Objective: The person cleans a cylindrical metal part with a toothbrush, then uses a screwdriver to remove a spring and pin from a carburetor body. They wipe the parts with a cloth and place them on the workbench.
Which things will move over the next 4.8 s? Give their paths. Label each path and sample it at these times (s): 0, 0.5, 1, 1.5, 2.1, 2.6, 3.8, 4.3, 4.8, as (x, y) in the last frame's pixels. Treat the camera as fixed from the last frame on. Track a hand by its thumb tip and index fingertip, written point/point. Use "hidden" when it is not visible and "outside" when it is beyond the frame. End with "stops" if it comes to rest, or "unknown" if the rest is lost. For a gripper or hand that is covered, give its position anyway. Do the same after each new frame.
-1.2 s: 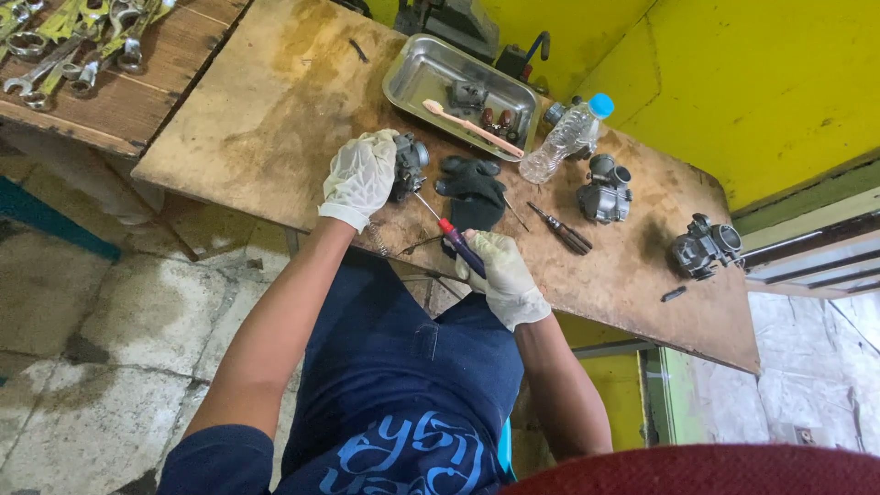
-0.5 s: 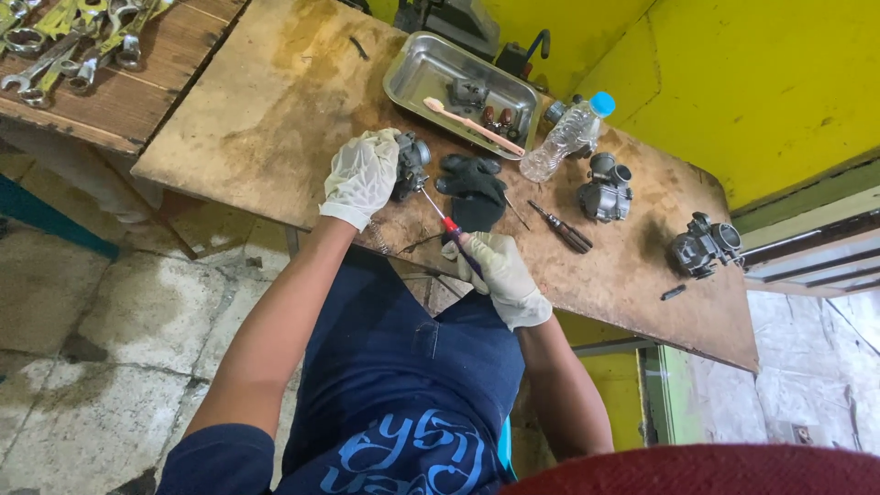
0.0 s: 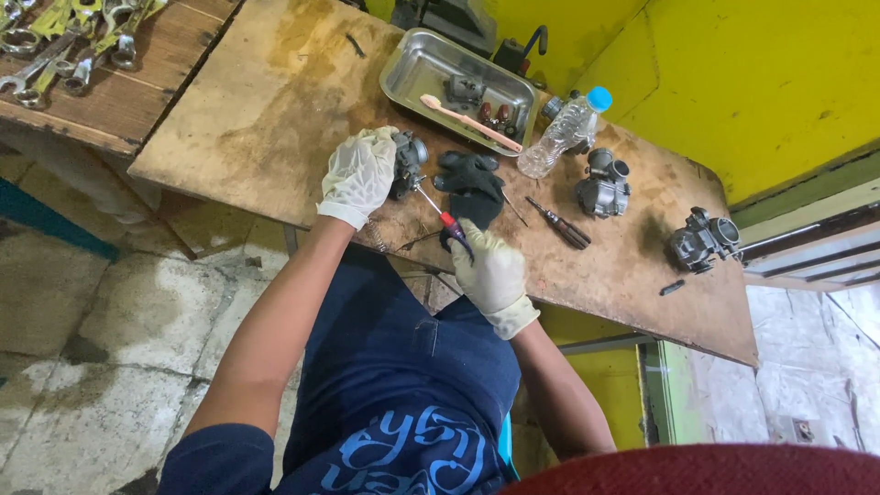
red and blue handled screwdriver: (450, 224) (449, 229) (448, 228) (447, 229) (451, 229) (456, 229) (428, 181) stops
right hand: (456, 246)/(461, 226) (458, 251)/(462, 226) (456, 238)/(448, 242) (458, 252)/(461, 224) (449, 252)/(456, 239) (471, 257)/(472, 226) (418, 202)/(429, 191) (416, 200)/(429, 200) (414, 203)/(432, 199)

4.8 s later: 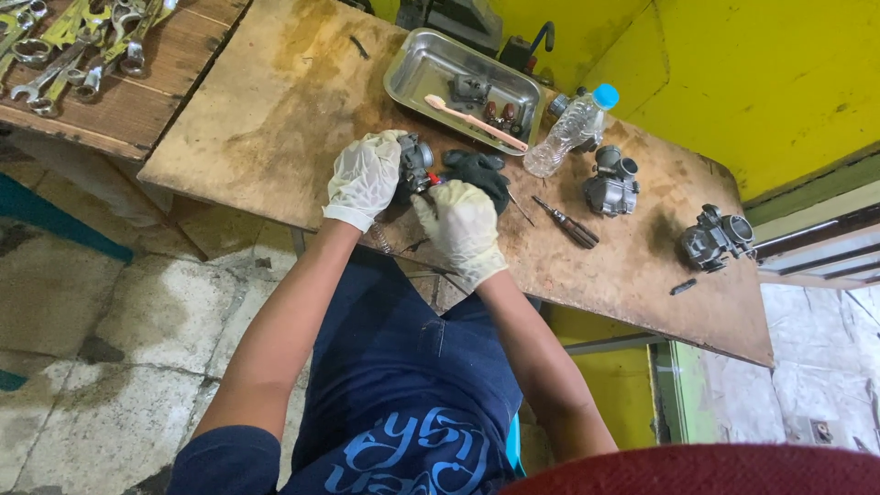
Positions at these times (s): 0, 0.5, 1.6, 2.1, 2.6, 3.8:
red and blue handled screwdriver: (433, 179) (439, 184) (480, 223) (463, 237) (452, 238) (466, 221)
left hand: (397, 135)/(396, 143) (396, 132)/(399, 122) (408, 130)/(403, 122) (422, 149)/(407, 131) (421, 152)/(408, 135) (412, 144)/(402, 143)
right hand: (420, 202)/(438, 197) (454, 213)/(470, 187) (496, 247)/(501, 239) (488, 260)/(483, 274) (480, 261)/(475, 270) (482, 255)/(491, 229)

